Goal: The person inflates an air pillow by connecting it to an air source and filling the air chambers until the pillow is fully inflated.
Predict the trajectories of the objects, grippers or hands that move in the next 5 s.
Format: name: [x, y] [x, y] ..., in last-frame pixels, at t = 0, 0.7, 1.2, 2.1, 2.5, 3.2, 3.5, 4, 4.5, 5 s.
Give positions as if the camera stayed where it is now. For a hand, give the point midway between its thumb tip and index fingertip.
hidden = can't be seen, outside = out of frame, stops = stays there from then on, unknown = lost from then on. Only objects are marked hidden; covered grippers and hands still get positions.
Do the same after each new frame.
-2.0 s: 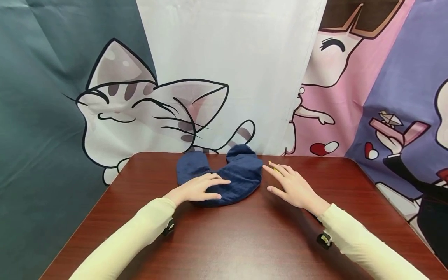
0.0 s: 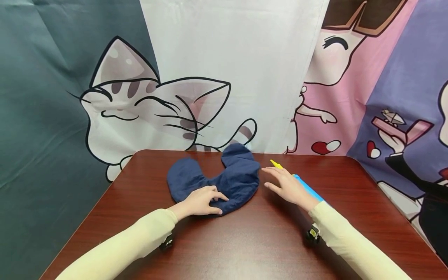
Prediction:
navy blue U-shaped inflatable neck pillow: [225, 187] [219, 186] [216, 188] [218, 195] [217, 195] [218, 196] stops
left hand: [225, 208] [225, 210] [226, 211] [231, 169] [231, 167] [231, 180] stops
right hand: [264, 178] [258, 175] [254, 174] [253, 168] [253, 166] [250, 166] [249, 168] [246, 172] stops

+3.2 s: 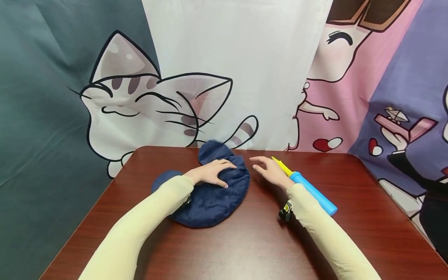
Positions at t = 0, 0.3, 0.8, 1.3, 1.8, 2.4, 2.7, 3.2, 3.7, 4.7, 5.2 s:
left hand: [232, 177] [232, 178] [232, 179] [231, 180] [232, 178] [235, 188] stops
right hand: [251, 163] [250, 165] [247, 169] [245, 170] [245, 171] [245, 171] [247, 172] [249, 172] [250, 173] [253, 177] [254, 177]

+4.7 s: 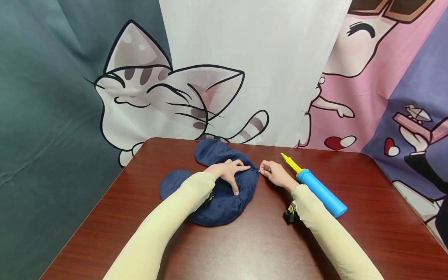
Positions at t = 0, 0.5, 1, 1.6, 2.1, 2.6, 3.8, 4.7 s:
left hand: [245, 180] [245, 182] [246, 188] [247, 189] [248, 187] [248, 186] [250, 185] [247, 189]

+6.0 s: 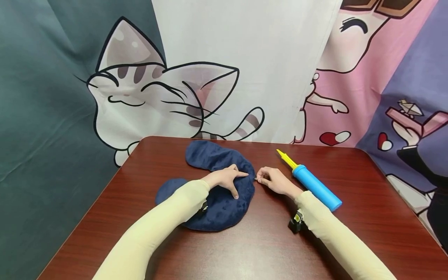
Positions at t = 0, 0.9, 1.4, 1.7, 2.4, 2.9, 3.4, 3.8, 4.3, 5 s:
right hand: [258, 181] [260, 180] [261, 181] [260, 177] [260, 177] [259, 179] [259, 185] [260, 187] [258, 190] [256, 199]

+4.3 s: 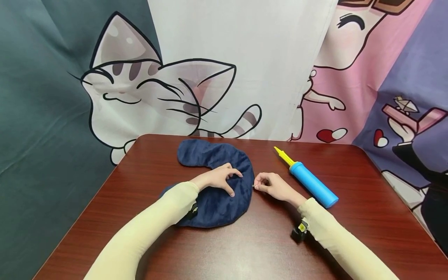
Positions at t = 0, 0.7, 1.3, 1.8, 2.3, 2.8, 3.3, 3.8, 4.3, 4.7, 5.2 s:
right hand: [255, 188] [254, 197] [251, 199] [245, 208] [240, 212] [248, 191] [253, 176] stops

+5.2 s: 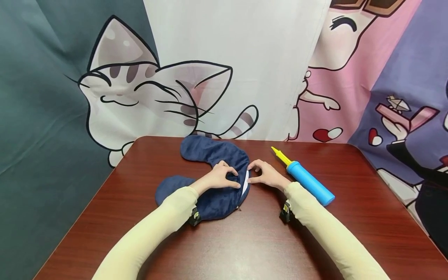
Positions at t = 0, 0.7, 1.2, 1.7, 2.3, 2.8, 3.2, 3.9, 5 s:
left hand: [239, 182] [237, 182] [232, 174] [228, 174] [222, 182] [221, 184] [225, 182] stops
right hand: [248, 176] [247, 176] [247, 176] [247, 176] [247, 180] [246, 186] [246, 187] [246, 187] [236, 179]

